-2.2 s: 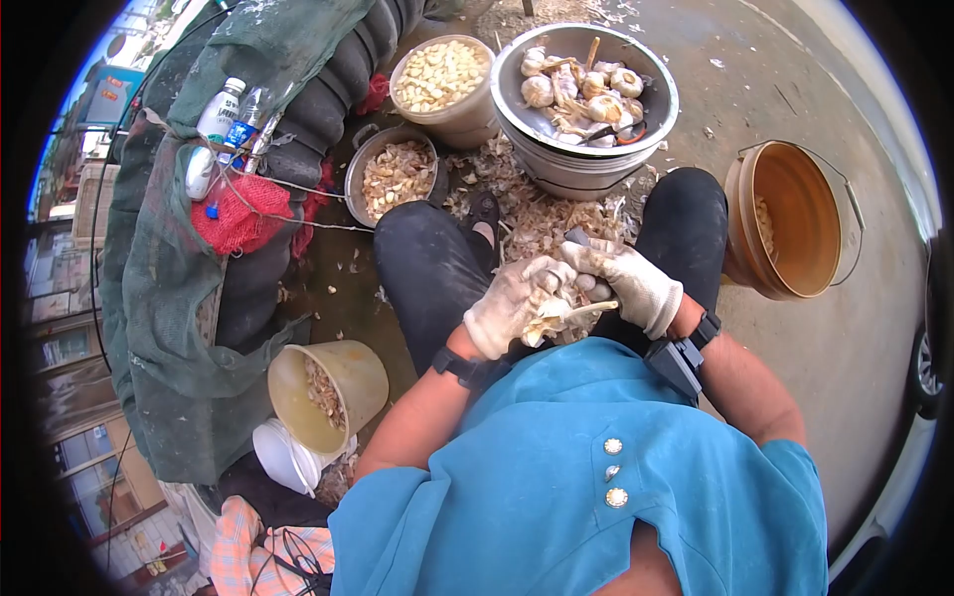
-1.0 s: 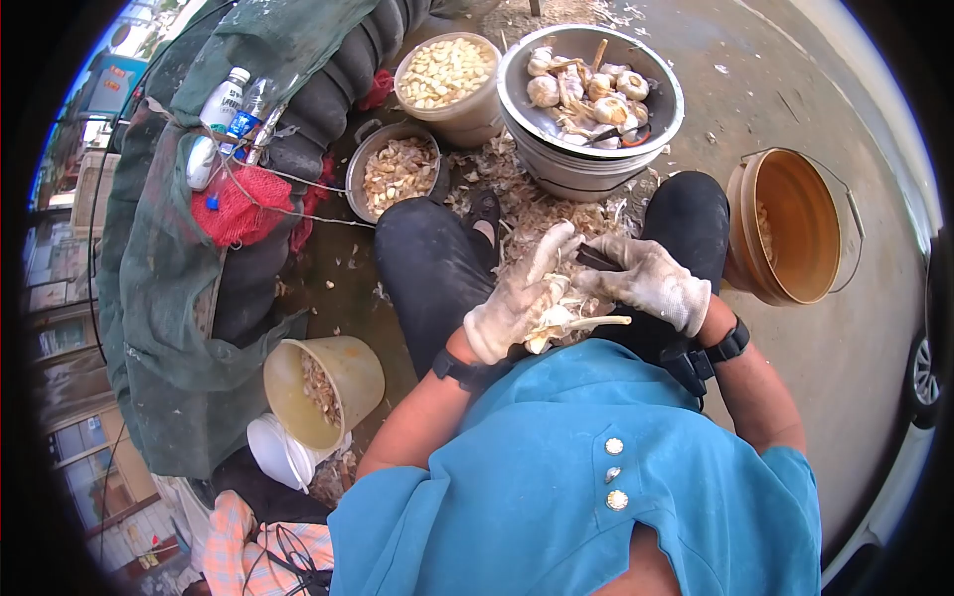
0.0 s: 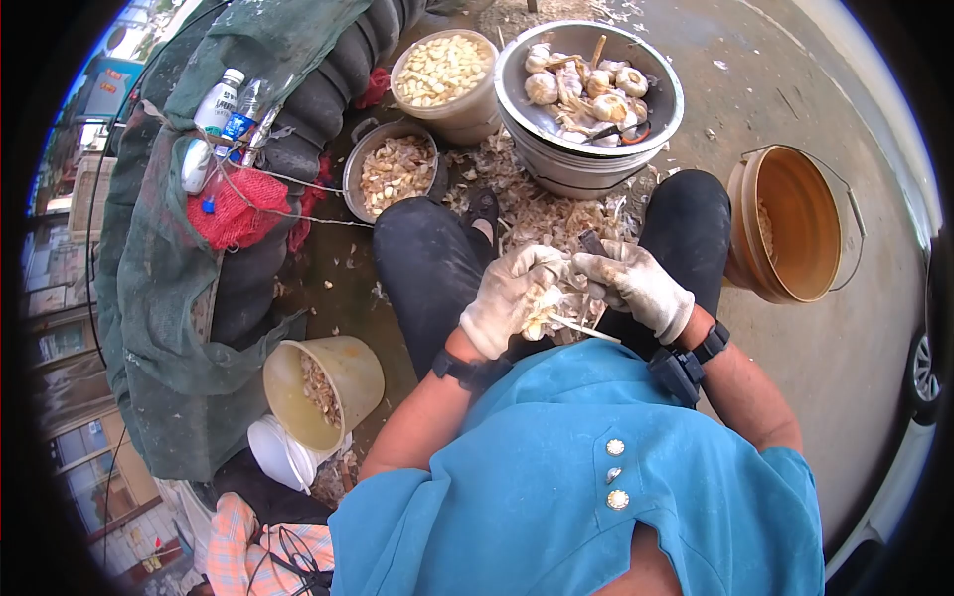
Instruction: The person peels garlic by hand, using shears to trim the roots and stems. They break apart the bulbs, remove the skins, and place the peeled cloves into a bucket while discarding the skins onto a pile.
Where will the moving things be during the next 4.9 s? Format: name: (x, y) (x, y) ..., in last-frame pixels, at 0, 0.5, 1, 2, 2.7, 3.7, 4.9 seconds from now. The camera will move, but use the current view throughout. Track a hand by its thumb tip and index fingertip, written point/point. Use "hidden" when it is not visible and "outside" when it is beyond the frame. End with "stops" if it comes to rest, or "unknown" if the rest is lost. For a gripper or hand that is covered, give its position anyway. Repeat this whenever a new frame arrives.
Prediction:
small dark trimming shears: (593, 247) (592, 239) (585, 250) (572, 285) (576, 272) (568, 268) (579, 262)
left hand: (552, 271)/(564, 257) (533, 254)/(560, 250) (534, 256)/(553, 250) (538, 270)/(557, 279) (527, 259)/(550, 255) (535, 254)/(556, 251) (536, 251)/(560, 251)
right hand: (582, 261)/(581, 270) (585, 253)/(577, 265) (575, 264)/(569, 261) (583, 294)/(580, 306) (592, 281)/(580, 283) (579, 268)/(572, 286) (573, 272)/(573, 260)

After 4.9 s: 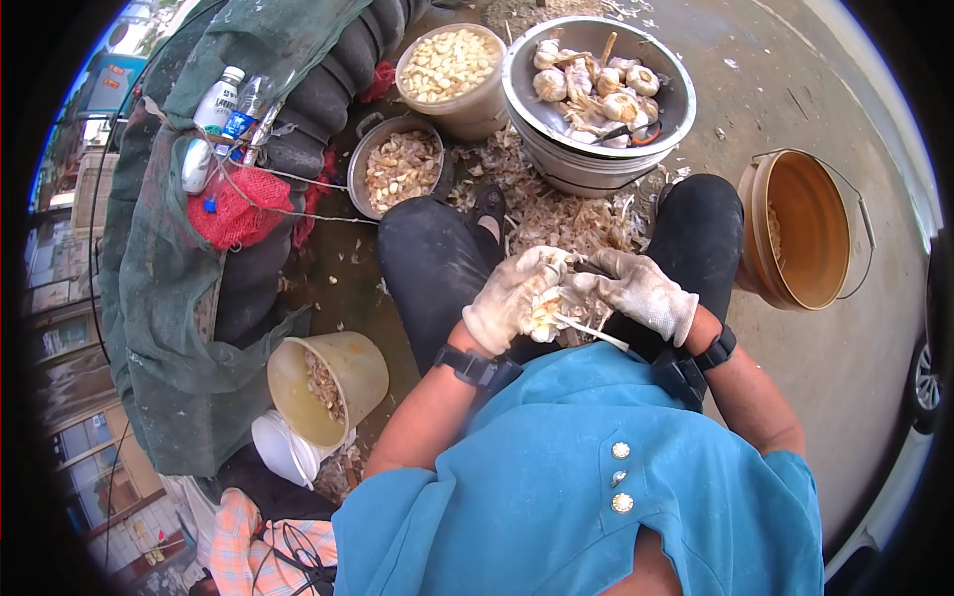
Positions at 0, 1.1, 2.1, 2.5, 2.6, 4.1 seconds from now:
garlic bulb with long stem: (543, 314) hidden hidden (526, 292) stops
small dark trimming shears: (587, 268) hidden hidden hidden hidden (568, 255)
left hand: (544, 257)/(567, 256) (562, 297)/(562, 289) (540, 283)/(538, 279) (529, 282)/(534, 275) (527, 275)/(534, 269) (512, 253)/(529, 252)
right hand: (581, 278)/(581, 265) (569, 264)/(568, 269) (525, 266)/(534, 273) (548, 262)/(545, 263) (557, 261)/(547, 261) (581, 237)/(570, 254)

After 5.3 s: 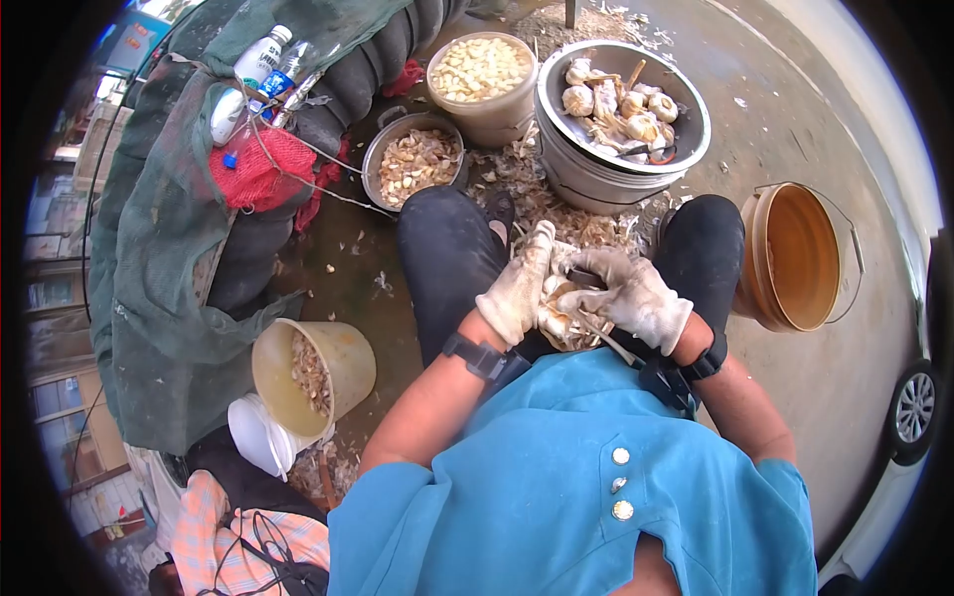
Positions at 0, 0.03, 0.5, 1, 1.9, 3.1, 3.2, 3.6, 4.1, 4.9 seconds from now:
garlic bulb with long stem: (556, 308) (555, 307) (573, 251) (564, 245) (568, 260) (563, 240) (557, 235) (546, 236) (569, 259) (587, 254)
small dark trimming shears: (584, 277) (580, 278) (607, 237) (621, 237) (610, 245) (625, 230) (625, 228) (637, 247) (619, 234) (627, 222)
left hand: (561, 248)/(563, 241) (562, 250)/(561, 239) (572, 259)/(578, 236) (559, 262)/(565, 230) (576, 263)/(580, 248) (553, 247)/(565, 221) (559, 250)/(565, 223) (554, 253)/(560, 228) (589, 275)/(590, 253) (593, 269)/(590, 246)
right hand: (570, 296)/(567, 269) (566, 299)/(562, 272) (589, 248)/(600, 244) (600, 248)/(601, 247) (587, 246)/(581, 253) (621, 234)/(585, 247) (623, 236)/(593, 247) (624, 256)/(611, 263) (583, 244)/(589, 249) (606, 228)/(595, 239)

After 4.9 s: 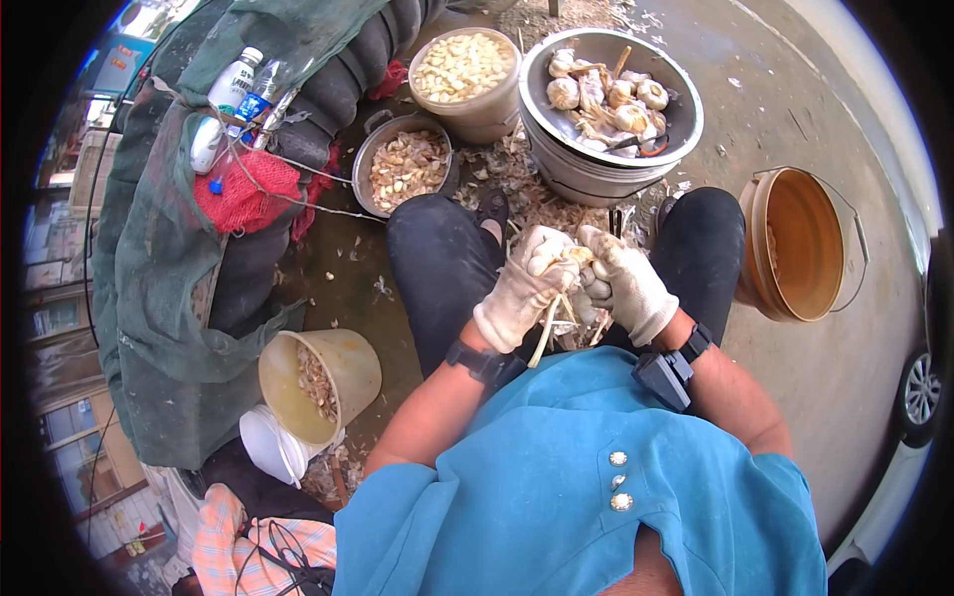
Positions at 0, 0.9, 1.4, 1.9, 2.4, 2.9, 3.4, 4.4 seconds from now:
garlic bulb with long stem: (571, 264) (571, 250) (563, 253) (557, 166) (594, 130) (602, 136) (596, 132) (596, 132)
small dark trimming shears: (614, 225) (626, 217) (652, 199) (680, 170) (687, 172) (694, 172) (672, 201) hidden
handful of garlic cloves: hidden hidden hidden hidden hidden hidden (633, 207) (590, 265)
left hand: (579, 278)/(575, 253) (573, 259)/(584, 243) (572, 247)/(584, 238) (575, 144)/(565, 132) (611, 132)/(600, 100) (599, 131)/(602, 118) (631, 213)/(636, 208) (580, 257)/(588, 260)
right hand: (592, 233)/(581, 244) (614, 222)/(596, 251) (639, 199)/(620, 219) (668, 166)/(648, 185) (669, 173)/(656, 186) (677, 166)/(663, 177) (650, 204)/(634, 196) (603, 276)/(599, 245)

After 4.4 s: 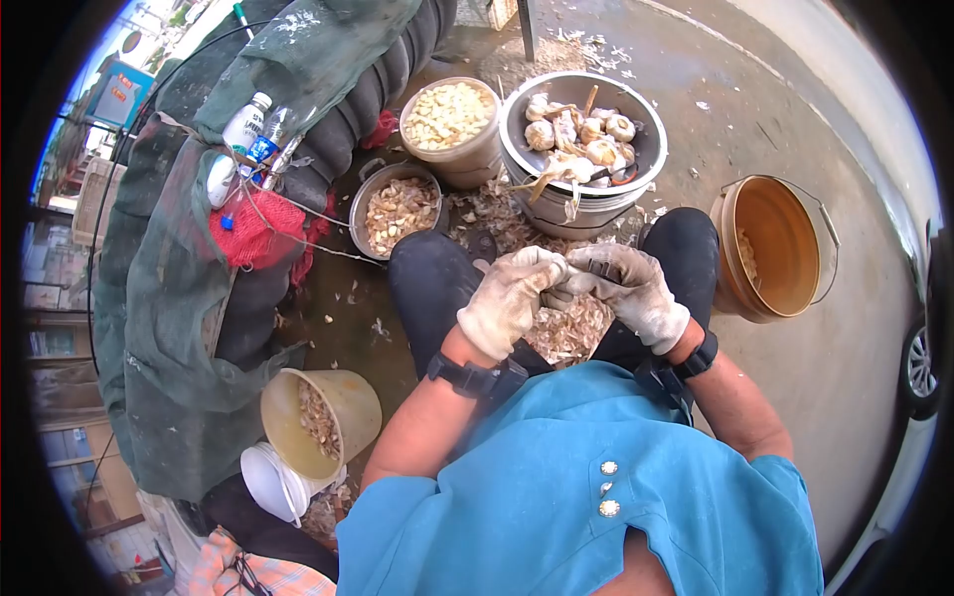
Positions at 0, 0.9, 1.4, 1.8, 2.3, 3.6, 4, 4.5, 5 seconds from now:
small dark trimming shears: hidden hidden hidden (596, 265) (600, 267) (782, 274) (687, 238) (624, 259) (620, 268)
handful of garlic cloves: (565, 277) (559, 284) (560, 283) (571, 287) (573, 293) hidden (678, 263) (607, 290) (590, 287)
left hand: (555, 270)/(564, 274) (546, 280)/(556, 291) (530, 273)/(544, 286) (557, 285)/(556, 279) (556, 290)/(557, 291) (570, 288)/(573, 297) (601, 272)/(605, 255) (597, 303)/(595, 266) (585, 305)/(594, 275)
right hand: (577, 286)/(572, 261) (563, 282)/(561, 278) (589, 255)/(569, 279) (575, 268)/(563, 293) (584, 276)/(571, 289) (787, 240)/(769, 247) (696, 246)/(662, 243) (618, 265)/(594, 276) (600, 277)/(594, 267)

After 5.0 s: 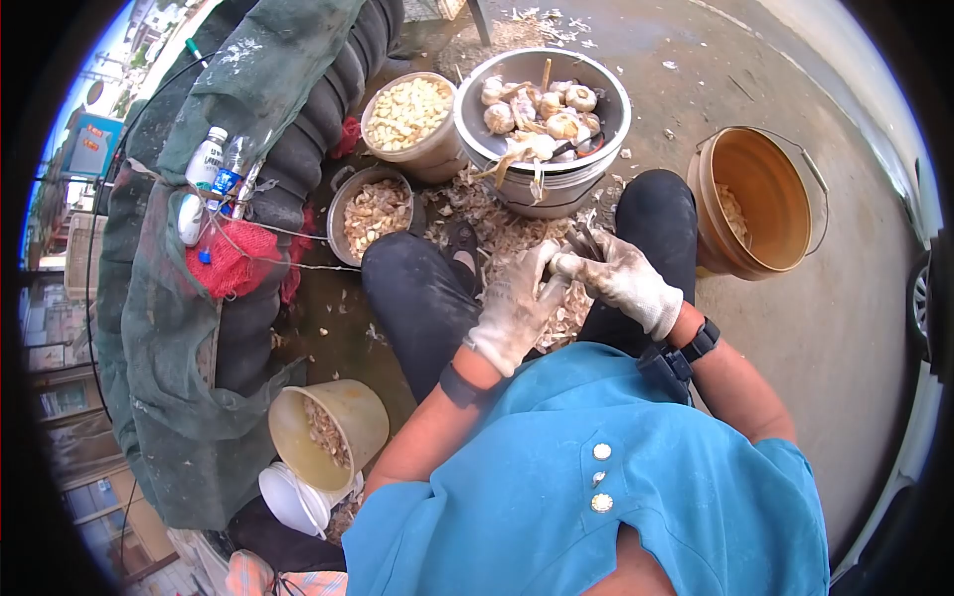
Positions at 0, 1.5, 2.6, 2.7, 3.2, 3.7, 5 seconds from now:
small dark trimming shears: (586, 244) (582, 272) (589, 250) (588, 251) (568, 272) (561, 257) (544, 295)
handful of garlic cloves: (558, 268) (550, 287) (551, 275) (548, 275) (537, 287) (534, 284) (514, 299)
left hand: (556, 287)/(561, 255) (549, 290)/(557, 281) (521, 271)/(540, 276) (518, 270)/(537, 274) (530, 290)/(549, 290) (522, 282)/(540, 271) (500, 278)/(517, 283)
right hand: (564, 257)/(560, 247) (567, 292)/(565, 271) (576, 264)/(562, 267) (578, 264)/(563, 268) (556, 293)/(548, 276) (562, 278)/(559, 273) (555, 301)/(553, 297)

